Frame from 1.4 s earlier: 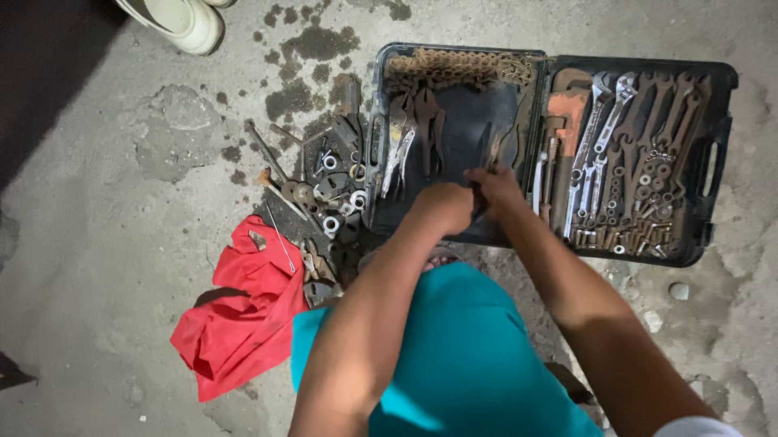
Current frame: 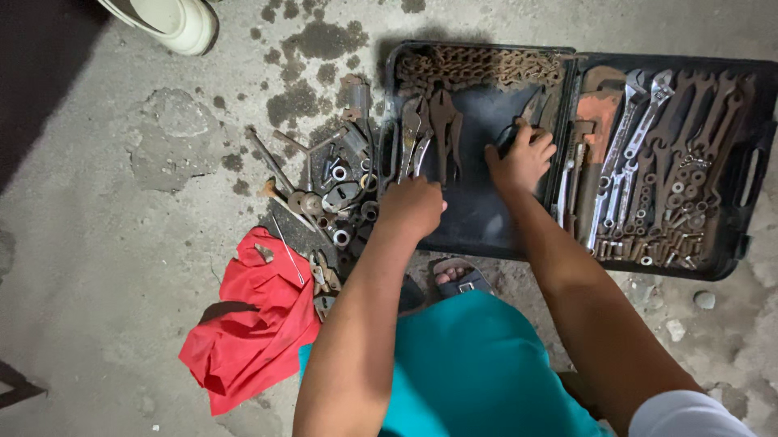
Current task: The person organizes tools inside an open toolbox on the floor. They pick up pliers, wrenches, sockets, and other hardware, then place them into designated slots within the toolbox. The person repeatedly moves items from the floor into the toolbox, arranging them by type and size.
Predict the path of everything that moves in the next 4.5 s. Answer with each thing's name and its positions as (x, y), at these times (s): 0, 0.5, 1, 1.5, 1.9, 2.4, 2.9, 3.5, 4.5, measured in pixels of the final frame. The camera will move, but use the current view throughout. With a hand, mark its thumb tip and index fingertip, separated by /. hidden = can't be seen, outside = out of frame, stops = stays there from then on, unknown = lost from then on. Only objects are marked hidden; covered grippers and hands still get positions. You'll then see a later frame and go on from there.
blue-handled needle-nose pliers: (515, 126) (512, 134) (480, 164) (477, 156) (490, 180) (497, 175) hidden hidden (502, 181)
slip-joint pliers with silver head: (323, 274) (323, 274) (323, 274) (323, 274) (323, 274) (323, 274) (323, 274) (316, 256) (313, 281)
left hand: (443, 204)/(430, 198) (434, 205)/(421, 198) (428, 205)/(416, 203) (502, 214)/(498, 193) (498, 214)/(492, 196) (505, 210)/(497, 198) (456, 180)/(448, 176) (332, 276)/(317, 269) (325, 289)/(316, 289)
right hand: (488, 152)/(522, 125) (489, 168)/(516, 142) (467, 190)/(481, 168) (466, 198)/(471, 186) (479, 200)/(484, 176) (488, 212)/(491, 178) (489, 211)/(491, 180) (325, 261)/(306, 234) (321, 295)/(320, 278)

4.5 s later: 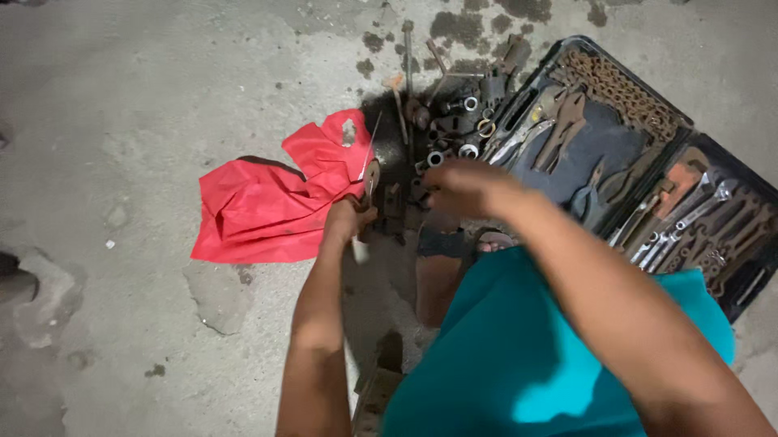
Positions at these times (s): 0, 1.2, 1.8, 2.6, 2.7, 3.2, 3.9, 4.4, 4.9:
blue-handled needle-nose pliers: (588, 197) (588, 197) (588, 197) (588, 197) (588, 197) (588, 197) (588, 197) (586, 197) (579, 179)
slip-joint pliers with silver head: (367, 200) (564, 195) (578, 146) (583, 142) stops
left hand: (376, 213)/(362, 210) (546, 207)/(534, 203) (498, 192)/(492, 181) (500, 185)/(492, 173) (501, 184)/(493, 171) (499, 182)/(492, 170) (497, 183)/(490, 170) (515, 182)/(511, 172) (514, 185)/(510, 174)
right hand: (437, 201)/(433, 189) (558, 197)/(555, 198) (559, 166)/(575, 154) (562, 159)/(581, 150) (570, 161)/(576, 151) (569, 148)/(590, 146) (560, 157)/(586, 138) (559, 213)/(596, 201) (555, 194)/(593, 181)

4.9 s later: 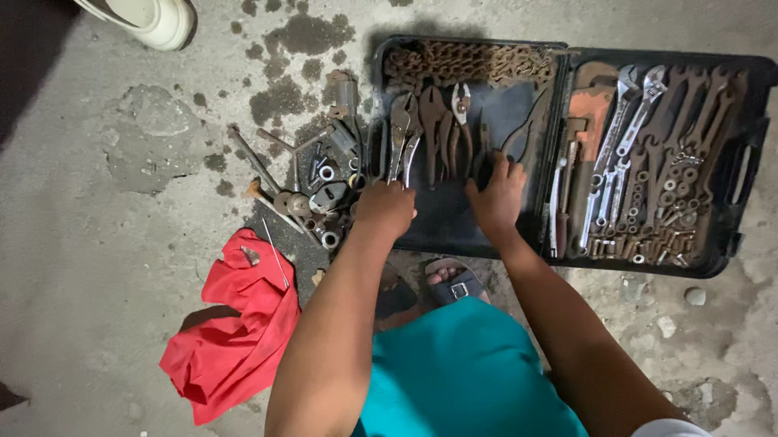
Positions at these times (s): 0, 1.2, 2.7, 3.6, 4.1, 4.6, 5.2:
blue-handled needle-nose pliers: (484, 158) (487, 132) (481, 136) stops
rusty long-nose pliers: (525, 126) (525, 126) (510, 128) (504, 132) stops
left hand: (412, 214)/(405, 202) (408, 212)/(399, 202) (402, 210)/(393, 198) (402, 210)/(393, 197) (407, 219)/(397, 204) (404, 234)/(393, 220) (389, 224)/(379, 213)
right hand: (471, 185)/(499, 154) (481, 163)/(501, 135) (507, 159)/(515, 134) (487, 207)/(495, 179) (473, 228)/(476, 217) (481, 225)/(484, 225) (468, 168)/(477, 149)

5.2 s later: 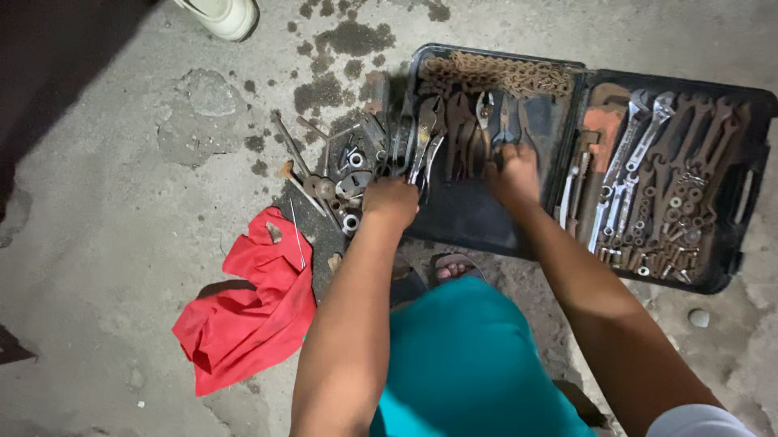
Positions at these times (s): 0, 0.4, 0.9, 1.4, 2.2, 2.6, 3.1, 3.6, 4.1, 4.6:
left hand: (415, 210)/(405, 200) (411, 204)/(402, 188) (407, 204)/(400, 195) (408, 205)/(400, 194) (410, 201)/(401, 190) (409, 200)/(403, 187) (410, 201)/(402, 189) (409, 200)/(402, 189) (413, 196)/(405, 186) (392, 190)/(385, 180)
right hand: (492, 168)/(501, 151) (460, 174)/(473, 150) (436, 178)/(438, 153) (442, 179)/(463, 151) (459, 181)/(473, 154) (478, 168)/(489, 150) (519, 159)/(527, 143) (527, 160)/(540, 137) (519, 173)/(532, 147) (479, 198)/(482, 186)

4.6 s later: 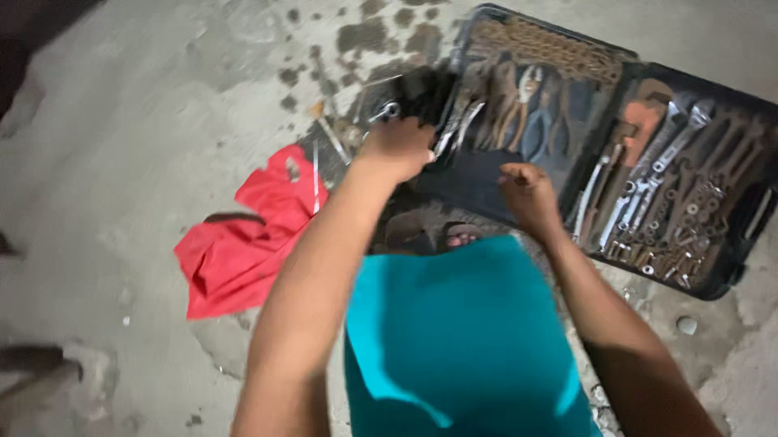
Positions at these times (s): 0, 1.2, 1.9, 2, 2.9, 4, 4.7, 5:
metal ring fitting with side bolt: (389, 110) (389, 110) (389, 110) (389, 110) (412, 111) (543, 199) (565, 184) (602, 121)
flat gray metal fitting: (384, 146) (384, 146) (384, 146) (384, 146) (381, 147) (482, 88) (524, 105) (521, 86)
left hand: (428, 159)/(421, 149) (440, 265)/(428, 253) (411, 243)/(417, 241) (414, 245)/(420, 242) (382, 189)/(387, 178) (459, 141)/(466, 104) (499, 138)/(518, 104) (500, 125)/(511, 94)
right hand: (506, 185)/(510, 175) (495, 230)/(494, 221) (432, 177)/(436, 170) (422, 158)/(426, 150) (421, 125)/(420, 102) (561, 216)/(564, 197) (560, 187)/(575, 172) (600, 129)/(611, 109)

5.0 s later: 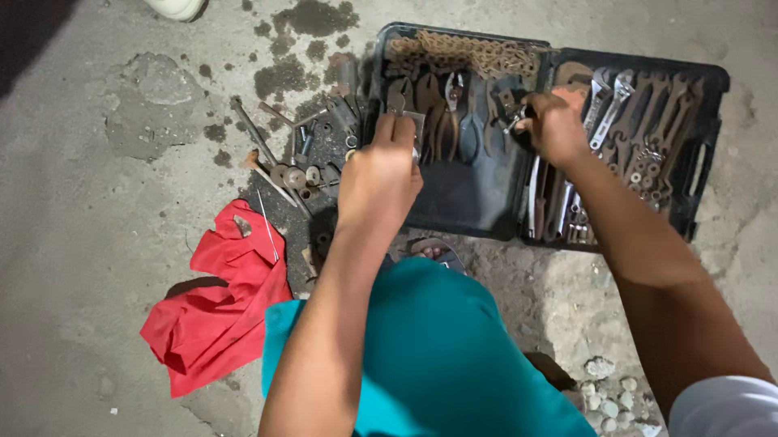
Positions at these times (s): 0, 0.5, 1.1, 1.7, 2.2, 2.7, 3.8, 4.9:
metal ring fitting with side bolt: (519, 118) (519, 99) (520, 99) (524, 86) (518, 88) (521, 92) (520, 93) (525, 85)
flat gray metal fitting: (410, 127) (406, 121) (407, 119) (410, 118) (411, 119) (412, 118) (415, 124) (458, 165)
left hand: (406, 164)/(405, 134) (399, 151)/(396, 125) (399, 152)/(396, 124) (404, 152)/(399, 120) (407, 152)/(400, 119) (407, 153)/(402, 119) (408, 159)/(404, 123) (434, 179)/(454, 163)
right hand: (521, 123)/(527, 102) (524, 105)/(517, 81) (521, 107)/(541, 108) (518, 88)/(543, 83) (514, 96)/(533, 91) (515, 101)/(531, 95) (515, 102)/(527, 89) (485, 189)/(491, 167)

